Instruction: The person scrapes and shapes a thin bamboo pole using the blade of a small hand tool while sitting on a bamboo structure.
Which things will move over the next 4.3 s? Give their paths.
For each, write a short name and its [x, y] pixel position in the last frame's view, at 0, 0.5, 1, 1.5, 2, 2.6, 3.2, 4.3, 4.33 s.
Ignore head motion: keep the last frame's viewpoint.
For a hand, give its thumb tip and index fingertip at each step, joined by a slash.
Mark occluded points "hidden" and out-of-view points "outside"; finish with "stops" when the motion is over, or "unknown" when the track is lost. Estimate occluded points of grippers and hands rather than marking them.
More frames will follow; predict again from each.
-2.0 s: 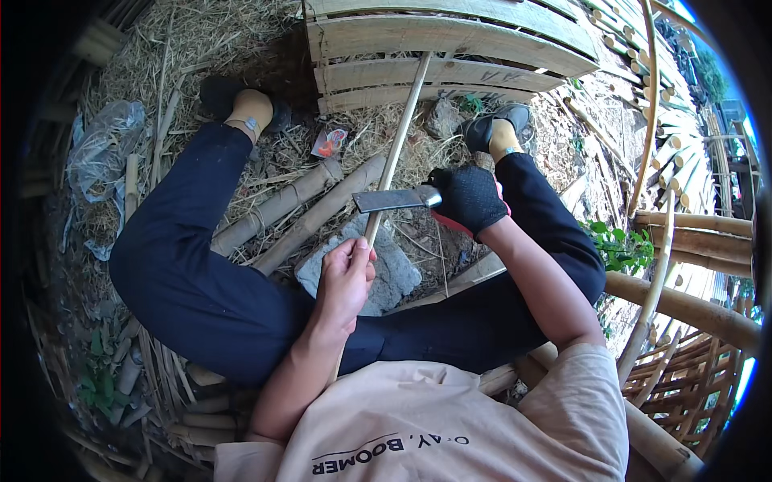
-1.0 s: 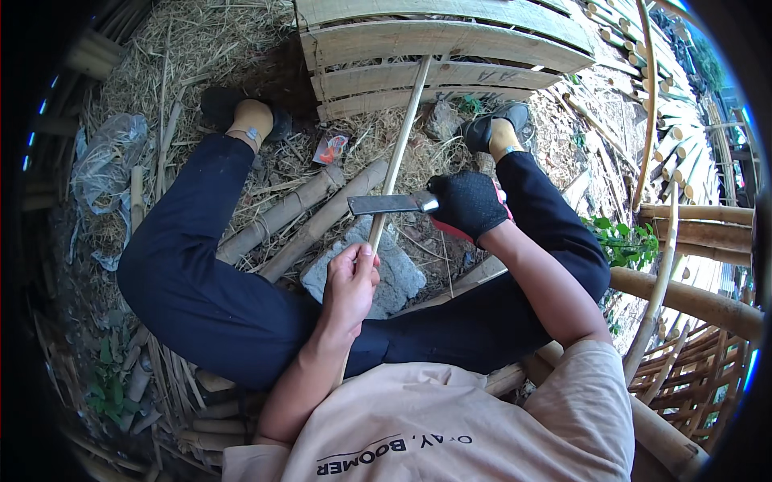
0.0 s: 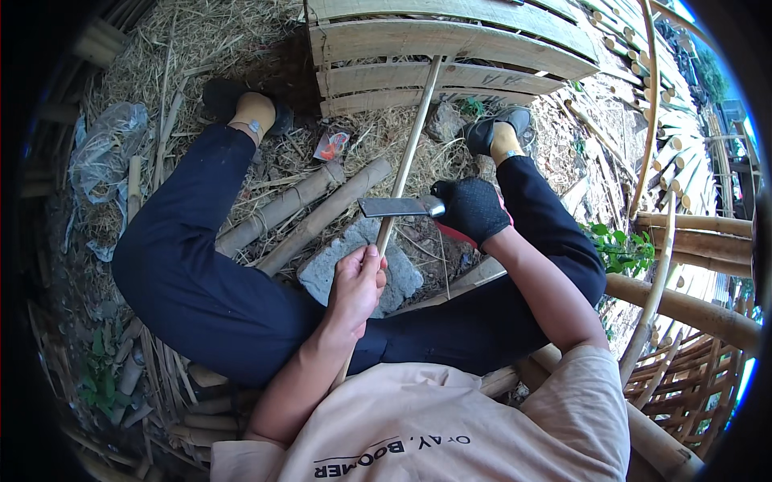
flat-bladed knife: [409, 207] [452, 150] [402, 205] [404, 197] [446, 144] [404, 201] [441, 156] [450, 155] [448, 155]
right hand: [436, 213]/[442, 203] [463, 167]/[474, 167] [429, 214]/[433, 205] [439, 201]/[442, 191] [461, 166]/[469, 163] [430, 214]/[437, 205] [458, 174]/[465, 172] stops

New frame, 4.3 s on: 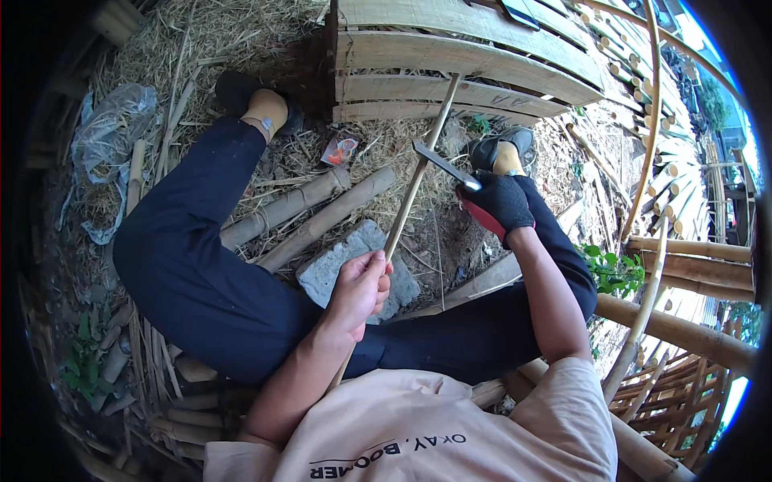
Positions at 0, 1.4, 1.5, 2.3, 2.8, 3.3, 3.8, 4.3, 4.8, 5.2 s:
flat-bladed knife: [452, 170] [430, 184] [462, 146] [465, 142] [438, 160] [457, 140] [430, 201] [399, 236] [414, 211] [422, 197]
right hand: [460, 191]/[470, 190] [452, 188]/[460, 183] [468, 169]/[476, 170] [464, 168]/[473, 167] [453, 174]/[463, 169] [459, 165]/[470, 163] [441, 228]/[456, 213] [437, 245]/[437, 237] [451, 224]/[453, 221] [460, 210]/[463, 207]

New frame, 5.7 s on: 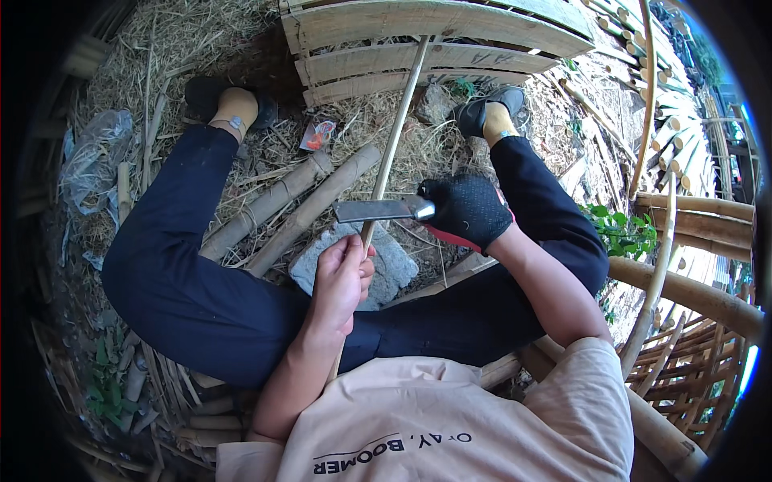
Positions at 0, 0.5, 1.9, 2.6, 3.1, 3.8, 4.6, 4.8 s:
flat-bladed knife: [392, 210] [398, 184] [429, 139] [426, 136] [391, 210] [431, 131] [398, 167] [440, 115]
right hand: [426, 211]/[428, 197] [441, 193]/[439, 188] [455, 160]/[459, 156] [456, 155]/[459, 153] [429, 206]/[430, 196] [463, 151]/[462, 148] [440, 170]/[440, 164] [463, 141]/[465, 140]

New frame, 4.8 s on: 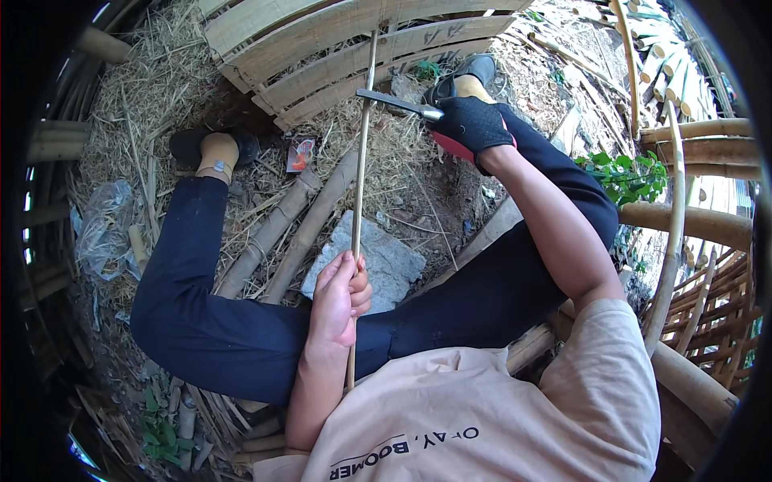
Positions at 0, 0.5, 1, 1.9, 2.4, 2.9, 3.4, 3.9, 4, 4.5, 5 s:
flat-bladed knife: [407, 106] [387, 145] [382, 151] [398, 116] [372, 161] [385, 147] [368, 198] [390, 145] [376, 182] [368, 204] [372, 191]
right hand: [435, 125]/[439, 123] [416, 151]/[421, 144] [412, 156]/[417, 145] [430, 133]/[432, 127] [414, 161]/[415, 157] [415, 153]/[422, 144] [413, 193]/[411, 187] [419, 157]/[426, 151] [415, 182]/[415, 175] [414, 189]/[411, 184] [408, 192]/[412, 184]

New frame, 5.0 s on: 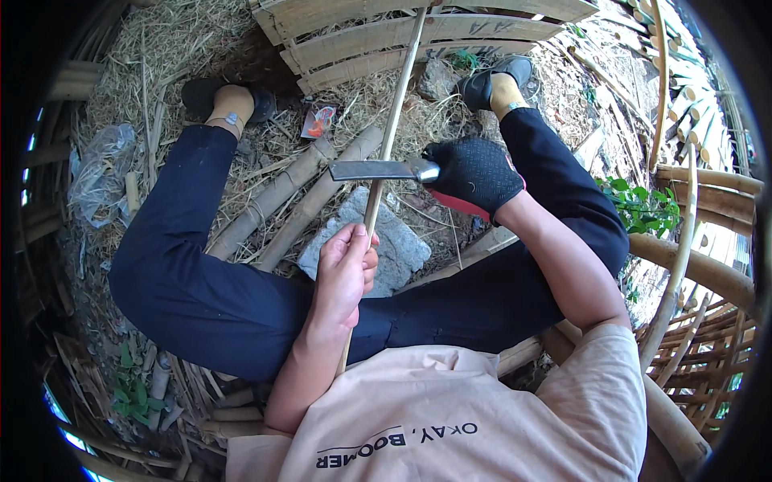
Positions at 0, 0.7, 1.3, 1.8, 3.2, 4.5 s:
flat-bladed knife: [392, 170] [432, 108] [386, 176] [389, 177] [384, 171] [415, 125]
right hand: [430, 178]/[435, 171] [457, 126]/[460, 122] [423, 179]/[428, 167] [423, 177]/[428, 168] [431, 178]/[428, 173] [446, 141]/[451, 139]

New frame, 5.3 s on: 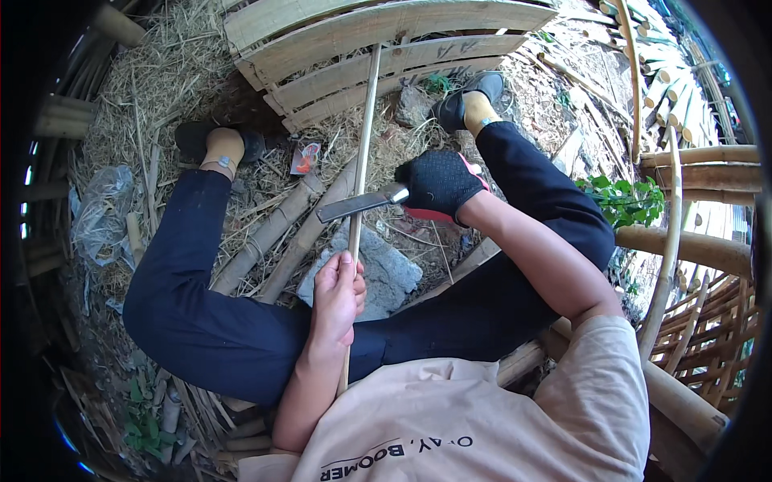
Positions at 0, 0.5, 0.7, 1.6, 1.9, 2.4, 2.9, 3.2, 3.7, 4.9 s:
flat-bladed knife: [369, 201] [403, 146] [378, 183] [398, 135] [359, 220] [411, 114] [360, 225] [366, 200] [366, 204] [385, 168]
right hand: [411, 198]/[407, 189] [433, 159]/[435, 154] [415, 184]/[416, 177] [429, 151]/[432, 148] [399, 211]/[402, 202] [432, 138]/[438, 136] [400, 224]/[399, 214] [409, 198]/[405, 192] [397, 206]/[401, 196] [415, 180]/[417, 171]

